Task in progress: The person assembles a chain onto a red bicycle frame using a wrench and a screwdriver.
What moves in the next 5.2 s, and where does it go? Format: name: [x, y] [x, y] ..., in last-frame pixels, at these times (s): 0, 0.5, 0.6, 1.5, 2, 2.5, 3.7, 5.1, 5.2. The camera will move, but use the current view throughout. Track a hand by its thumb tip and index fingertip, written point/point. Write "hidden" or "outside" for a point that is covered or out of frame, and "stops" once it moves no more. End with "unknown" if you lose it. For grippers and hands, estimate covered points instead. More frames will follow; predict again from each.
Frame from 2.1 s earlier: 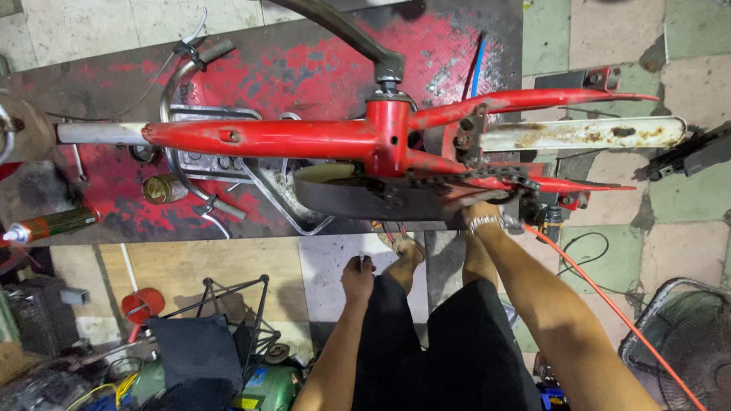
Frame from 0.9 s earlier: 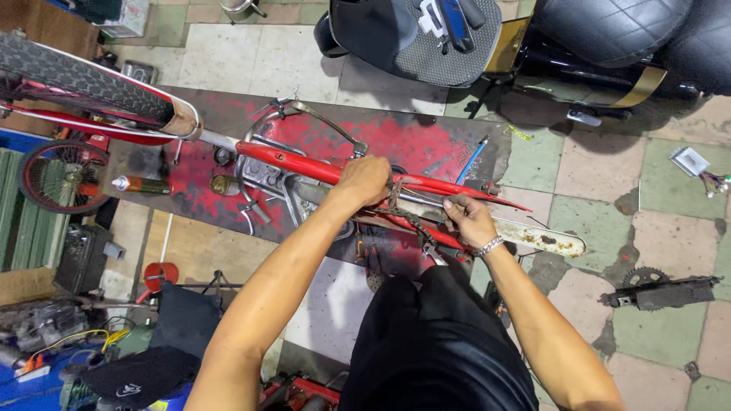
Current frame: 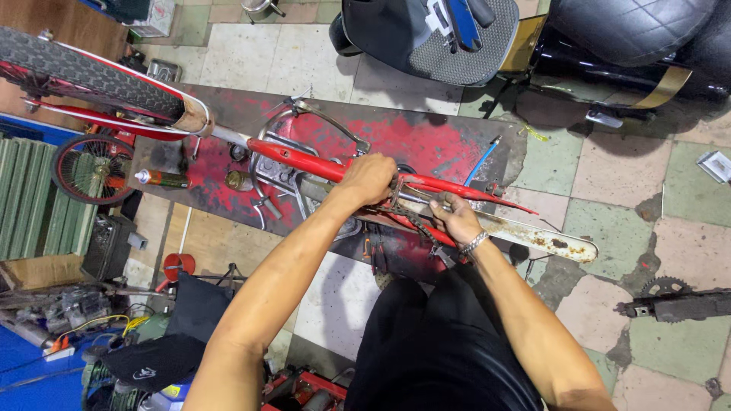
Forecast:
left hand: [384, 187]/[382, 182] [384, 187]/[386, 185] [385, 187]/[386, 184] [384, 192]/[385, 185] [384, 190]/[386, 186] [385, 189]/[386, 185] [383, 196]/[380, 189] [409, 215]/[412, 207] [410, 220]/[413, 212]
right hand: [433, 204]/[432, 204] [434, 199]/[432, 207] [434, 195]/[432, 208] [432, 202]/[430, 207] [432, 197]/[429, 206] [430, 198]/[428, 204] [441, 205]/[439, 213] [411, 207]/[416, 207] [408, 209]/[415, 209]

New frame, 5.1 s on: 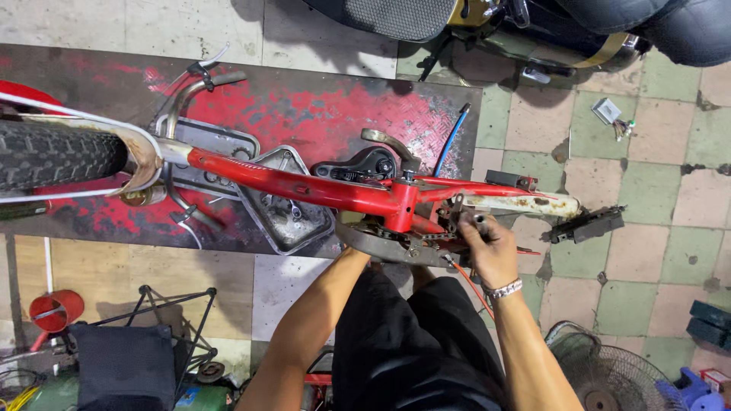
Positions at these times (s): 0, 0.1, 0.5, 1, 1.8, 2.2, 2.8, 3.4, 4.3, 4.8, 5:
chrome socket extension bar: [476, 221] [473, 222] [473, 221] [490, 228] [389, 282] [367, 297] [361, 306] [353, 303] [386, 336] [386, 322] [406, 321]
ratchet wrench with black grip: hidden hidden [290, 206] [290, 206] [290, 206] [290, 206] [284, 200] [280, 284] [342, 344] [356, 338] [371, 323]
left hand: [414, 210]/[413, 200] [415, 215]/[415, 205] [418, 215]/[416, 204] [414, 221]/[408, 211] [310, 242]/[304, 240] [302, 211]/[285, 207] [302, 212]/[289, 214] [278, 260]/[280, 251] [354, 330]/[354, 312] [363, 328]/[365, 312] [381, 321]/[376, 297]
right hand: [463, 222]/[464, 218] [459, 224]/[463, 221] [457, 223]/[458, 219] [477, 229]/[479, 222] [389, 291]/[386, 298] [365, 305]/[365, 311] [363, 302]/[367, 306] [365, 322]/[360, 320] [391, 349]/[391, 337] [397, 333]/[390, 331] [428, 317]/[409, 326]

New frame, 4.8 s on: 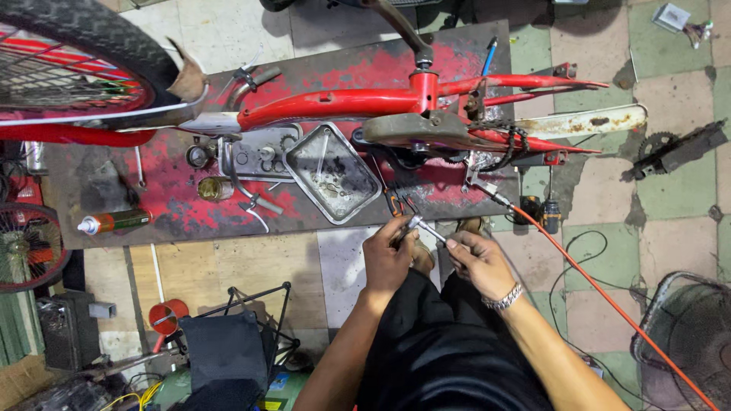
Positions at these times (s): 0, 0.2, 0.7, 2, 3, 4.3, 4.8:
chrome socket extension bar: [437, 236] [459, 236] [515, 253] [550, 258] [541, 117] [523, 114] [506, 116]
ratchet wrench with black grip: [403, 232] [418, 229] [497, 269] [555, 211] [643, 85] [597, 112] [566, 149]
small steel wrench: hidden hidden hidden hidden [467, 79] [478, 86] [489, 112]
left hand: [413, 235]/[412, 220] [432, 235]/[424, 213] [485, 228]/[476, 230] [463, 183]/[461, 183] [490, 70]/[470, 80] [503, 72]/[473, 109] [510, 96]/[481, 103]
right hand: [450, 244]/[444, 245] [482, 227]/[464, 241] [511, 248]/[510, 244] [554, 261]/[544, 267] [591, 134]/[573, 128] [563, 120]/[548, 103] [540, 130]/[538, 105]

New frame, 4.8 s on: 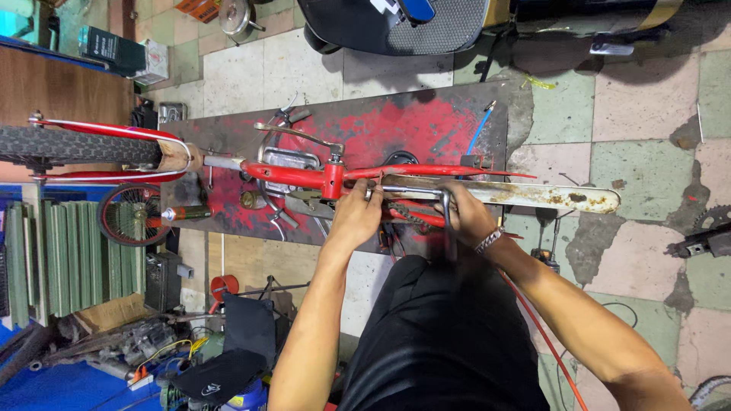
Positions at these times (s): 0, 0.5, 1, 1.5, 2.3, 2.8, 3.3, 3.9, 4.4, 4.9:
ratchet wrench with black grip: [449, 228] [453, 159] [458, 158] [458, 157] [457, 194] [448, 219] [462, 161] [446, 214] [456, 151] [444, 221]
right hand: [440, 207]/[440, 185] [448, 187]/[438, 198] [447, 197]/[446, 192] [447, 194]/[454, 186] [436, 203]/[439, 192] [433, 211]/[427, 191] [438, 191]/[442, 194] [432, 196]/[420, 181] [420, 189]/[423, 203] [420, 198]/[418, 189]

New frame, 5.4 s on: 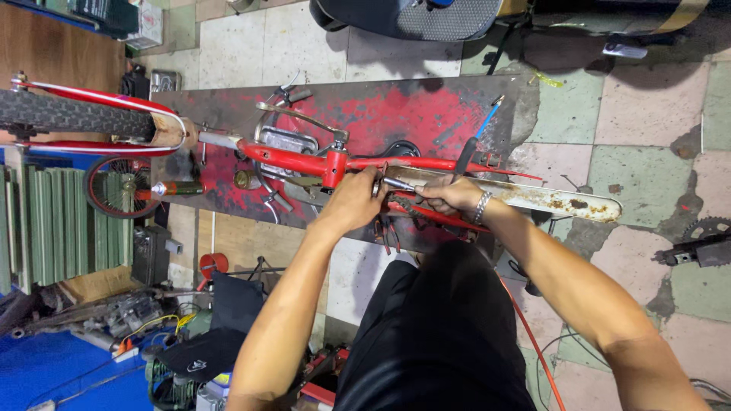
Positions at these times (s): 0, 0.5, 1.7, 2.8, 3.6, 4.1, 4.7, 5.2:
small steel wrench: [377, 186] [385, 140] hidden [382, 171] [364, 195] [380, 181] [378, 178] [369, 185]
left hand: [386, 184]/[376, 175] [391, 151]/[380, 150] [388, 182]/[382, 181] [387, 137]/[380, 133] [368, 226]/[367, 202] [372, 155]/[361, 150] [382, 208]/[380, 194] [368, 210]/[366, 207]

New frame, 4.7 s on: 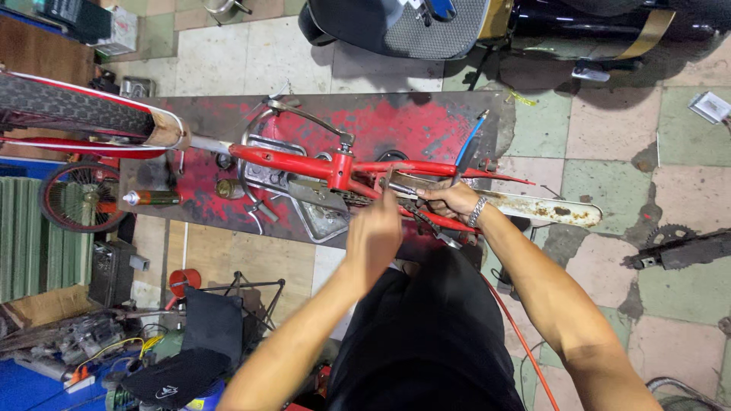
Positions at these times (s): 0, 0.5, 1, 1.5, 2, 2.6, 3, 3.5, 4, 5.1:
ratchet wrench with black grip: [464, 164] [471, 176] [454, 217] [447, 224] [446, 225] [444, 217] [466, 169] [450, 210] [450, 226] [454, 218]
left hand: [390, 212]/[387, 199] [376, 214]/[373, 212] [377, 208]/[370, 205] [375, 207]/[367, 206] [379, 200]/[374, 197] [400, 172]/[390, 183] [380, 192]/[375, 189] stops
right hand: [421, 194]/[432, 202] [428, 196]/[431, 199] [427, 194]/[429, 186] [431, 196]/[431, 185] [435, 198]/[430, 184] [428, 195]/[425, 184] [422, 195]/[422, 204] [426, 197]/[425, 189] [428, 200]/[438, 194] [425, 193]/[426, 197]

